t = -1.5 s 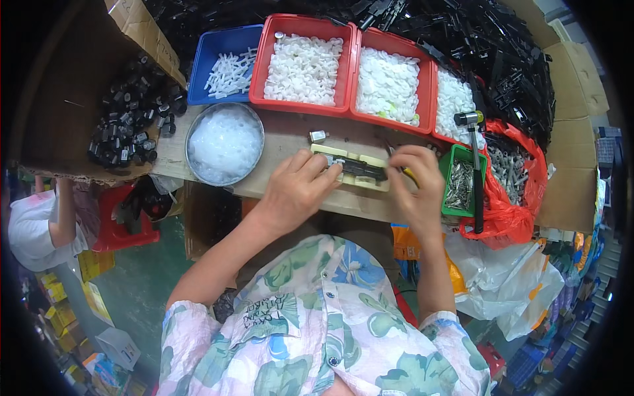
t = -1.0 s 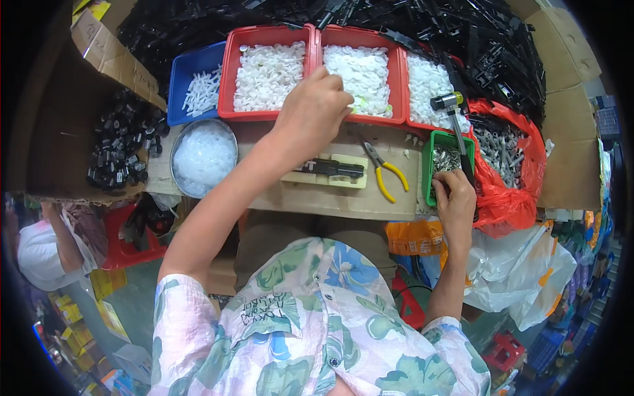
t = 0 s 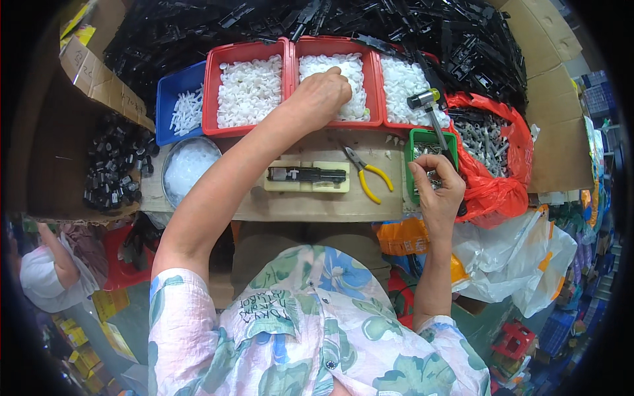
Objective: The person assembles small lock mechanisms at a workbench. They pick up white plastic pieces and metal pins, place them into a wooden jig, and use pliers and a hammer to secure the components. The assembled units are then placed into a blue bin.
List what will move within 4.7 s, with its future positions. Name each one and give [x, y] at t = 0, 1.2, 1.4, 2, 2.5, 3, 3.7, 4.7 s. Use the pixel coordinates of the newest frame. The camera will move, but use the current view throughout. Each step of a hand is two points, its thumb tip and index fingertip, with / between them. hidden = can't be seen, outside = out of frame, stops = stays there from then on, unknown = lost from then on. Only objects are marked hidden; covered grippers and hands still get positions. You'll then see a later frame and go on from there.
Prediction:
small white plastic gear: hidden [343, 153] [344, 157] [306, 178] [294, 175] stops
small metal pin: [415, 161] [343, 158] [350, 160] [313, 179] [303, 175] hidden hidden hidden
left hand: [333, 105]/[336, 100] [337, 159]/[342, 149] [332, 164]/[339, 152] [307, 191]/[304, 166] [296, 199]/[303, 184] [287, 204]/[300, 186] [383, 107]/[382, 101] [365, 151]/[369, 153]
right hand: [414, 166]/[418, 164] [345, 164]/[351, 160] [347, 166]/[356, 158] [321, 183]/[321, 178] [312, 178]/[313, 173] [321, 179]/[324, 170] [421, 173]/[423, 171] [383, 159]/[386, 154]

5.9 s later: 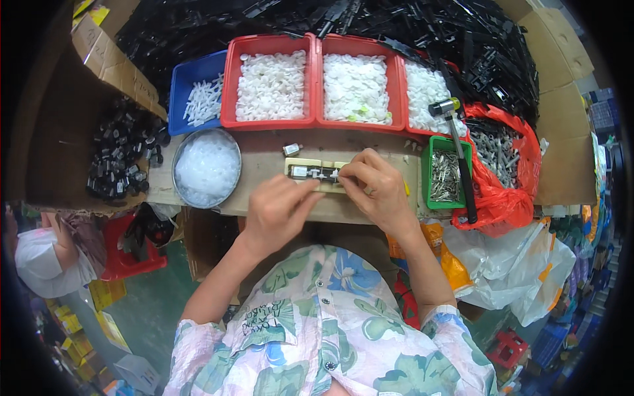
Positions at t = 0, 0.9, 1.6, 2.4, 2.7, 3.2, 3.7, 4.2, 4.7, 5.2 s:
white plastic shaft: hidden hidden hidden [201, 95] [189, 143] [215, 153] [230, 175] [249, 200] [303, 197] [319, 193]
grey plastic shaft: hidden hidden hidden hidden [483, 145] [466, 159] [440, 160] [352, 189] [336, 193] [344, 196]
left hand: [316, 199]/[314, 184] [318, 200]/[326, 183] [242, 141]/[239, 130] [207, 95]/[204, 88] [187, 146]/[185, 136] [213, 160]/[213, 150] [221, 210]/[223, 198] [241, 215]/[239, 198] [289, 206]/[295, 194] [304, 195]/[311, 189]
right hand: [344, 180]/[346, 175] [353, 180]/[351, 171] [502, 150]/[506, 142] [498, 154]/[501, 145] [485, 155]/[487, 140] [469, 160]/[472, 153] [439, 163]/[443, 153] [357, 190]/[360, 176] [344, 197]/[349, 183] [358, 199]/[357, 188]

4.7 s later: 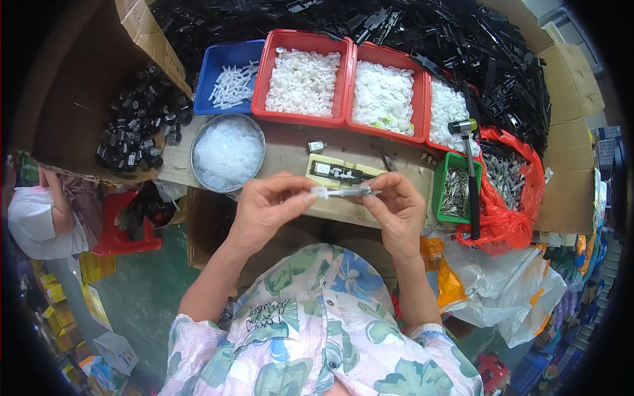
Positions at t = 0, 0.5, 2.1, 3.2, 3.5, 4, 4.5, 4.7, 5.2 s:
long black plastic housing cover: hidden hidden hidden [434, 143] [389, 163] [356, 177] [345, 173] [346, 173] [354, 177]
white plastic shaft: [328, 192] [343, 190] [359, 177] [361, 175] hidden hidden hidden hidden hidden
grey plastic shaft: [361, 192] [366, 196] [372, 180] [375, 181] [375, 181] hidden hidden hidden hidden
left hand: [309, 200]/[315, 189] [325, 191]/[331, 187] [350, 179]/[353, 172] [383, 184]/[382, 156] [355, 177]/[358, 170] [323, 156]/[324, 157] [313, 159]/[309, 145] [316, 165]/[312, 147] [343, 195]/[350, 176]
right hand: [363, 198]/[369, 185] [376, 201]/[375, 192] [381, 185]/[390, 181] [436, 133]/[450, 111] [399, 168]/[428, 131] [361, 191]/[367, 169] [351, 187]/[354, 167] [350, 188]/[355, 164] [464, 163]/[472, 155]

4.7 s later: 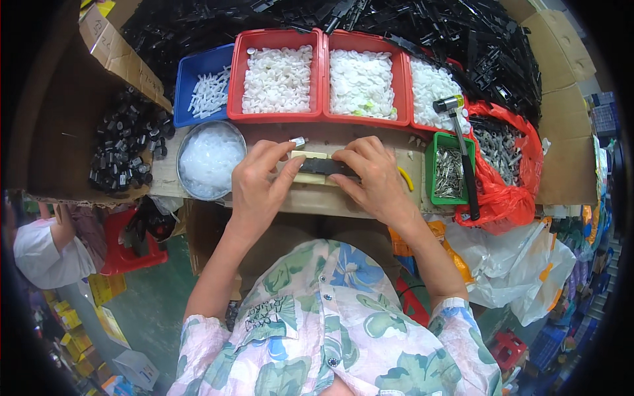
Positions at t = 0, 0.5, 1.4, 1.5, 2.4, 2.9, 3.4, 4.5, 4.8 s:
mallet with black handle and yellow face: [463, 147] [459, 141] [392, 193] [410, 188] [382, 176] [377, 178] [377, 192] [460, 148] [460, 148]
yellow-handled pliers: [403, 175] [403, 175] [403, 175] [403, 175] [403, 175] [403, 175] [403, 175] [393, 170] [391, 188]
left hand: [298, 162]/[292, 144] [331, 189]/[335, 168] [332, 180]/[337, 167] [330, 182]/[336, 168] [340, 200]/[346, 177] [323, 195]/[330, 178] [316, 189]/[322, 173] [334, 181]/[326, 160] [338, 182]/[337, 168]
right hand: [337, 180]/[338, 156] [455, 141]/[462, 132] [393, 200]/[394, 176] [398, 199]/[402, 172] [365, 187]/[364, 157] [372, 184]/[371, 154] [382, 194]/[382, 176] [400, 181]/[400, 177] [397, 201]/[385, 186]

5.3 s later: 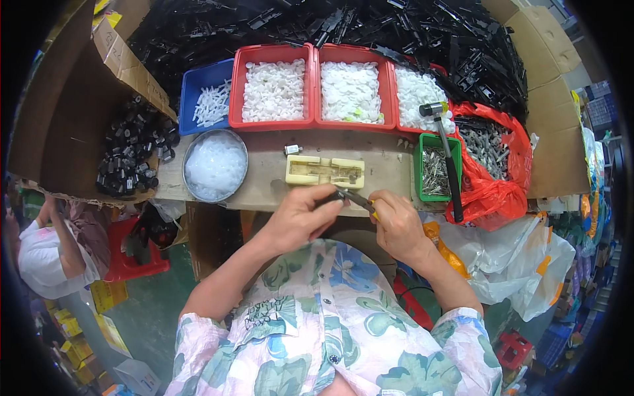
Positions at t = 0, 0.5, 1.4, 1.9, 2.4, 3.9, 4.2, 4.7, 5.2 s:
yellow-handled pliers: [369, 207] [375, 196] [377, 169] stops
long black plastic housing base: [326, 201] [293, 222] hidden hidden hidden hidden hidden hidden hidden
long black plastic housing cover: [328, 198] [293, 220] hidden hidden hidden hidden hidden hidden hidden
long black plastic housing base: hidden hidden hidden hidden [371, 84] [313, 168] [318, 171] [323, 169] [316, 171]
small silver motor: [292, 149] [292, 149] [293, 147] [289, 157] [284, 170] [285, 182] [294, 180] [300, 167] [300, 167]
left hand: [341, 203]/[348, 206] [299, 227]/[304, 235] [284, 166]/[299, 150] [276, 163]/[284, 144] [287, 182]/[290, 161] [283, 195]/[280, 176] [290, 192]/[288, 171] [300, 169]/[299, 158] [298, 168]/[295, 161]
right hand: [375, 216]/[373, 211] [380, 206]/[379, 198] [365, 144]/[366, 129] [273, 41]/[271, 30] [383, 104]/[376, 90] [319, 182]/[315, 175] [312, 188]/[309, 167] [310, 173]/[310, 160] [306, 174]/[306, 164]

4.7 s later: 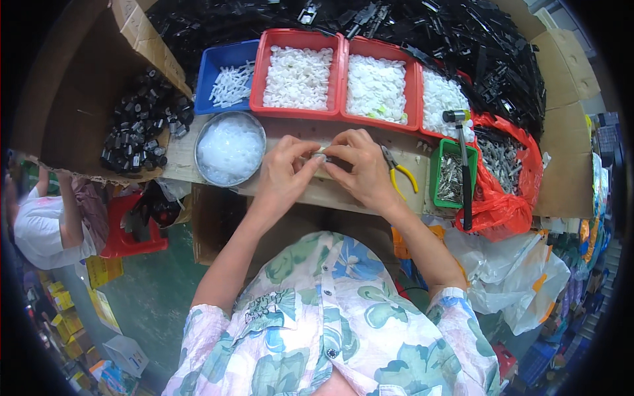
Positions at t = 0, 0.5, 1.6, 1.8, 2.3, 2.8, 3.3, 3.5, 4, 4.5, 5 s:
small white plastic gear: hidden hidden hidden hidden [359, 152] [364, 161] [360, 170] [349, 174] [330, 164] [330, 163] hidden
small metal pin: hidden hidden hidden [451, 178] [363, 159] [366, 166] [363, 169] [352, 173] [333, 163] hidden hidden
left hand: [317, 161]/[316, 149] [314, 159]/[312, 151] [311, 88]/[313, 83] [316, 87]/[315, 83] [353, 151]/[357, 147] [357, 158]/[361, 154] [357, 178]/[359, 161] [351, 186]/[353, 165] [321, 187]/[325, 166] [323, 187]/[329, 166] [330, 180]/[333, 162]
right hand: [326, 166]/[328, 152] [322, 166]/[323, 156] [448, 183]/[451, 181] [449, 183]/[452, 180] [366, 165]/[372, 159] [366, 174]/[371, 169] [364, 170]/[368, 167] [354, 174]/[359, 170] [339, 166]/[343, 160] [338, 164]/[342, 158] [407, 164]/[411, 159]

